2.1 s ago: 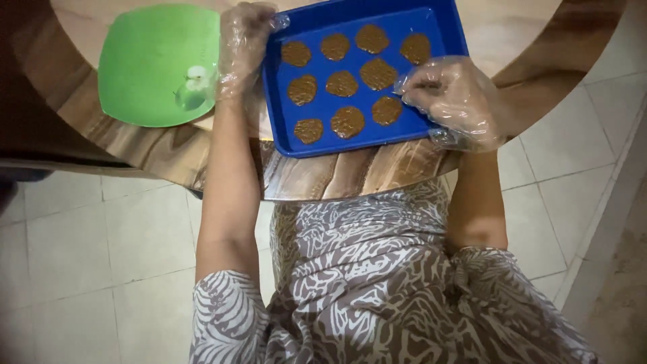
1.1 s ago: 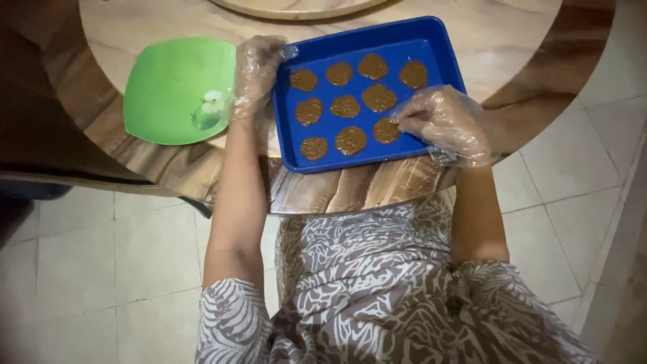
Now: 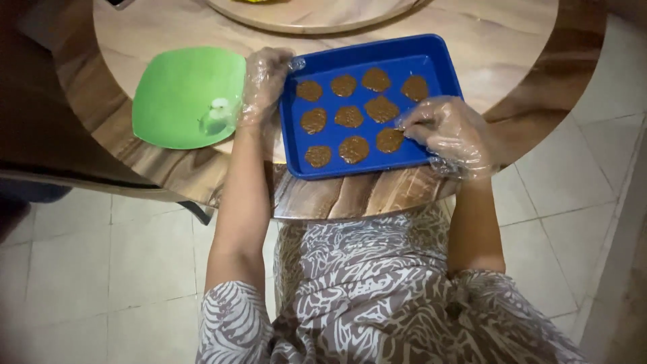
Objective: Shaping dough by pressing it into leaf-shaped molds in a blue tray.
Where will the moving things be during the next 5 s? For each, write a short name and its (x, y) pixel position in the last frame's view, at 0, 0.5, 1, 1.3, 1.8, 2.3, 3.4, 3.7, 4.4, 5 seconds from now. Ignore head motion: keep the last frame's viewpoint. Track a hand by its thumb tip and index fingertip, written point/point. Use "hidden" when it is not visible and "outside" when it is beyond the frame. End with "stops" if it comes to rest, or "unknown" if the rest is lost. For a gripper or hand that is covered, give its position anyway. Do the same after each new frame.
wooden toothpick: (398, 129) (399, 135) (400, 134) (400, 132) (397, 133) (390, 141) (392, 144) (393, 142) (389, 138) (392, 133)
right hand: (405, 131)/(398, 131) (404, 131)/(400, 133) (410, 126)/(402, 129) (411, 127)/(401, 128) (404, 129)/(396, 127) (397, 139)/(393, 139) (393, 152)/(396, 153) (399, 144)/(398, 141) (394, 137)/(391, 136) (398, 131)/(398, 130)

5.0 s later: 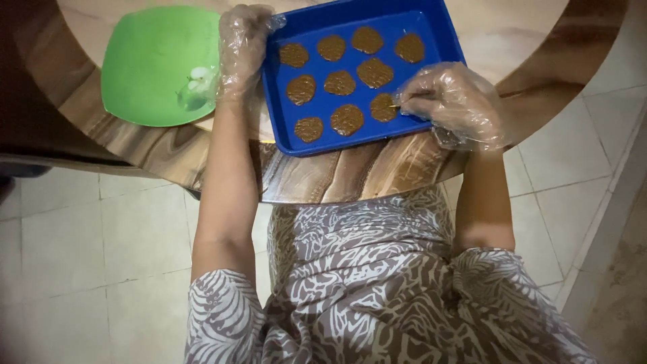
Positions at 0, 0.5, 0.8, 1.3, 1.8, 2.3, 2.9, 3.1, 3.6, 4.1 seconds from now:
left hand: (267, 12)/(270, 15) (267, 8)/(267, 28) (267, 12)/(273, 14) (265, 10)/(270, 20) (274, 11)/(277, 25) (271, 11)/(277, 17) stops
right hand: (401, 104)/(401, 102) (404, 106)/(405, 103) (406, 104)/(405, 102) (404, 97)/(406, 94) (402, 96)/(402, 100) (398, 99)/(399, 100) (397, 98)/(396, 100) (402, 97)/(400, 95) (408, 95)/(406, 97) (403, 93)/(403, 88)

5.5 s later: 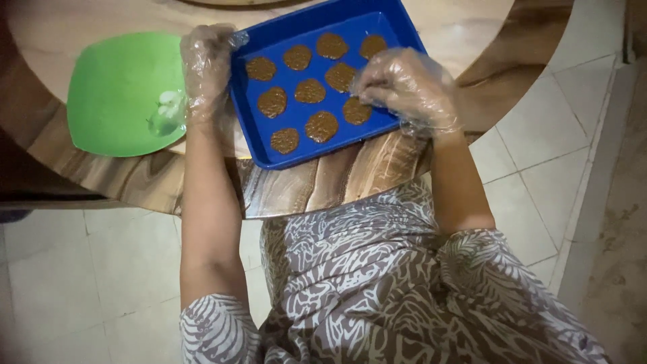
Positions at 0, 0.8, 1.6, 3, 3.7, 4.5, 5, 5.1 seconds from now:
blue plastic tray: (328, 80) (328, 76) (334, 78) (366, 56) (369, 85) (364, 81) (363, 94) (364, 89)
wooden toothpick: (356, 96) (366, 95) hidden outside hidden hidden hidden hidden
left hand: (235, 31)/(238, 45) (229, 27)/(236, 27) (227, 37)/(233, 34) (265, 1)/(280, 14) (299, 46)/(303, 48) (294, 37)/(294, 52) (297, 42)/(285, 55) (298, 42)/(299, 48)
right hand: (359, 94)/(358, 95) (370, 92)/(370, 90) (421, 1)/outside (298, 61)/(283, 35) (296, 91)/(285, 73) (277, 69)/(285, 78) (305, 95)/(303, 64) (298, 97)/(298, 72)

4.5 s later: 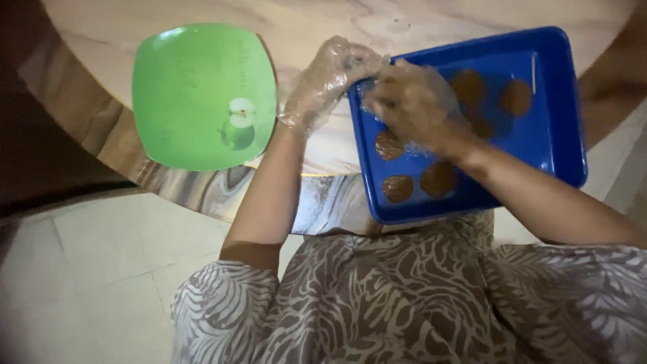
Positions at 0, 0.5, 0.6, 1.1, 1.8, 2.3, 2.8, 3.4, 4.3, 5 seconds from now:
blue plastic tray: (467, 126) (462, 138) (465, 135) (458, 127) (470, 132) (473, 132) (470, 126) stops
left hand: (390, 66)/(386, 79) (393, 72)/(376, 85) (396, 74)/(394, 78) (393, 68)/(379, 86) (399, 66)/(364, 89) (402, 66)/(395, 84) (399, 62)/(389, 84) (388, 63)/(380, 81) stops
right hand: (366, 101)/(369, 104) (389, 124)/(386, 83) (382, 126)/(378, 90) (371, 111)/(378, 106) (397, 114)/(407, 116) (398, 99)/(392, 91) (373, 114)/(372, 101) (380, 93)/(373, 93) (392, 108)/(409, 122) (427, 104)/(422, 78)

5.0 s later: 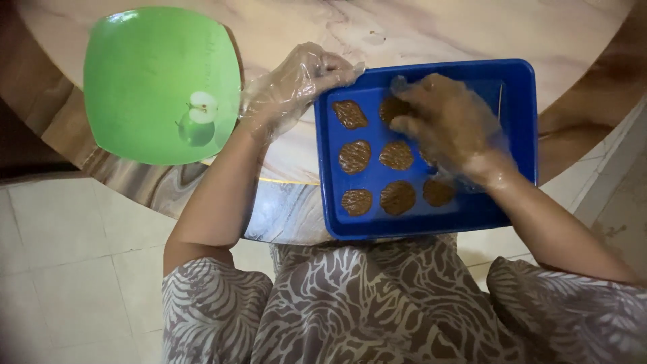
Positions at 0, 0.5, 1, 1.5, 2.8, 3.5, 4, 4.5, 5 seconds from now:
left hand: (363, 73)/(347, 98) (366, 73)/(365, 87) (376, 72)/(374, 87) (373, 72)/(370, 83) (376, 73)/(372, 88) (373, 70)/(370, 76) (375, 71)/(370, 76) (387, 70)/(379, 78) (387, 71)/(376, 81)
right hand: (395, 120)/(394, 93) (388, 124)/(386, 107) (382, 111)/(389, 117) (390, 105)/(389, 118) (391, 128)/(397, 104) (394, 131)/(395, 117) (393, 129)/(393, 126) (374, 127)/(380, 132) (367, 127)/(371, 134)

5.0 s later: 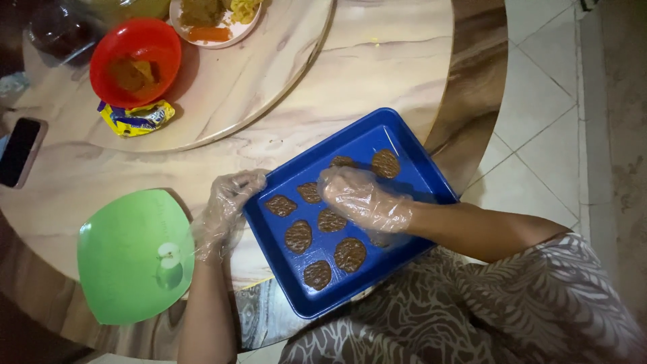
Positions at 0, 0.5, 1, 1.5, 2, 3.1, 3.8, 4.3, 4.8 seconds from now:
right hand: (325, 198)/(332, 202) (331, 195)/(337, 204) (330, 195)/(336, 201) (330, 193)/(334, 192) (342, 169)/(345, 163) (327, 175)/(329, 175) (327, 176)/(333, 176) (326, 175)/(331, 177) (338, 167)/(330, 164)

